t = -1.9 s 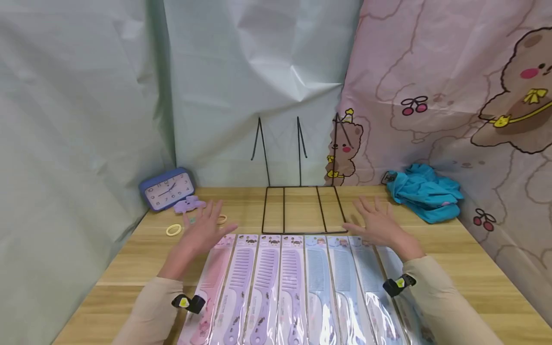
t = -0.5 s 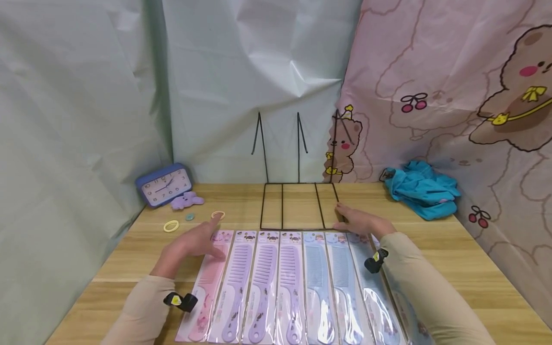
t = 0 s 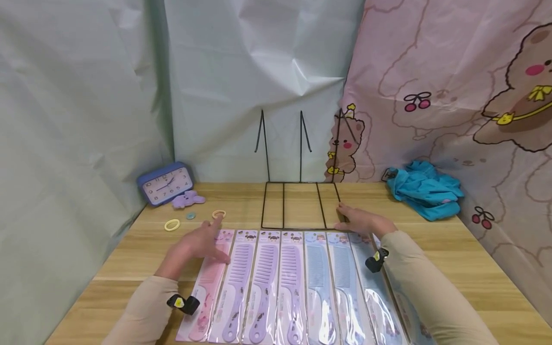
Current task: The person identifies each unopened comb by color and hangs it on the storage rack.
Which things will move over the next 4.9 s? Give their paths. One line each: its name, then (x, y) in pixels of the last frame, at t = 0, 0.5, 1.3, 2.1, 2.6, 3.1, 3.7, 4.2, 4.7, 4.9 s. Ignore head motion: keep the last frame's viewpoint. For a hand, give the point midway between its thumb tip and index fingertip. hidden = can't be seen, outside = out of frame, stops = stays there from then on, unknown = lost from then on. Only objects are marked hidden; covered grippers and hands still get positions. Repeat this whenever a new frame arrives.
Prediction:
packaged pink comb: (208, 283) (205, 279) (232, 224) (259, 200) (263, 167) (260, 155) stops
left hand: (216, 238) (210, 239) (212, 192) (243, 168) (247, 142) (248, 142) (232, 158) (234, 213) (232, 244) (233, 248)

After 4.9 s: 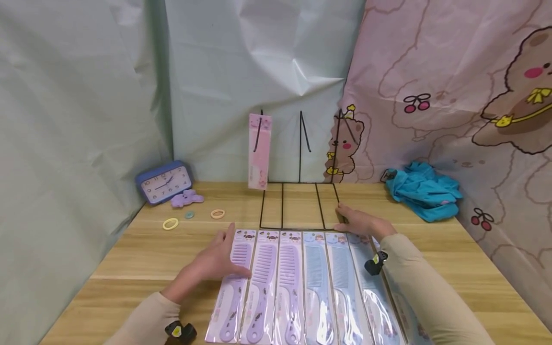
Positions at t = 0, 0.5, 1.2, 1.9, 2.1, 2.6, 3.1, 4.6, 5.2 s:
packaged purple comb: (233, 284) (216, 275) (252, 237) (308, 210) (309, 208) (306, 198) (306, 169) (298, 152) (298, 151)
left hand: (231, 247) (222, 256) (246, 222) (294, 192) (296, 191) (293, 182) (291, 157) (283, 171) (266, 216)

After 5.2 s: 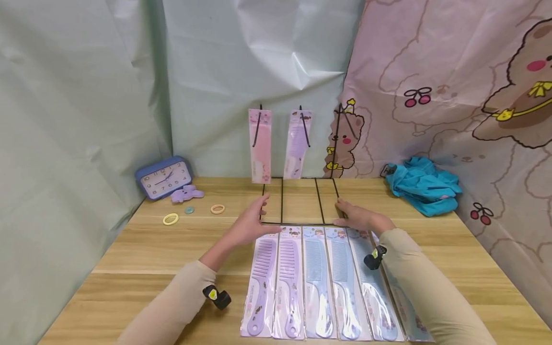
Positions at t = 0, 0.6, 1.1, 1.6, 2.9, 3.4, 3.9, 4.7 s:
packaged purple comb: (261, 279) (261, 278) (231, 279) (259, 228) (308, 186) (307, 166) (307, 159) (303, 149)
left hand: (266, 212) (257, 237) (240, 247) (253, 204) (292, 162) (290, 142) (290, 137) (291, 154)

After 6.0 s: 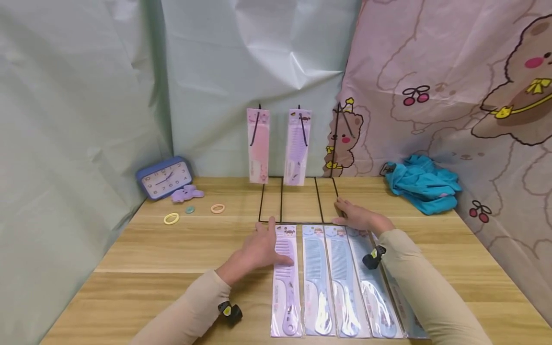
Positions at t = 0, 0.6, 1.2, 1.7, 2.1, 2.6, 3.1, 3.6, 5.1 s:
packaged purple comb: (285, 278) (277, 277) (254, 261) (283, 225) (298, 212) (301, 207) (300, 193) (301, 174) (298, 153)
left hand: (273, 240) (269, 238) (264, 232) (271, 202) (283, 189) (287, 184) (285, 174) (288, 157) (289, 139)

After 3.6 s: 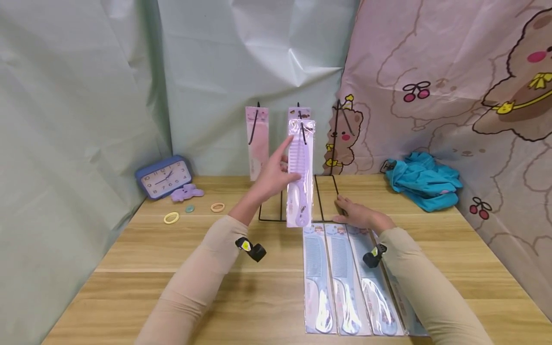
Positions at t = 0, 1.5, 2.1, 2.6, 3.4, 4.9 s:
packaged purple comb: (300, 172) (297, 151) (297, 146) stops
packaged blue comb: (317, 276) (317, 276) (317, 276) (317, 276) (317, 276) (287, 276)
left hand: (287, 155) (288, 137) (287, 142) (283, 157) (294, 215) (284, 247)

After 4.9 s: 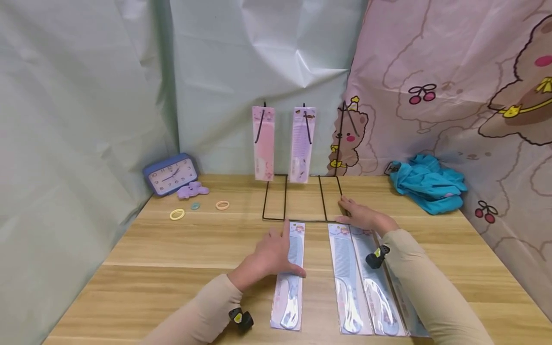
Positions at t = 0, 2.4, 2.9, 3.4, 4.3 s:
packaged blue comb: (291, 274) (348, 190) (342, 162) (341, 153) (341, 148)
left hand: (287, 245) (328, 183) (324, 157) (322, 155) (327, 209)

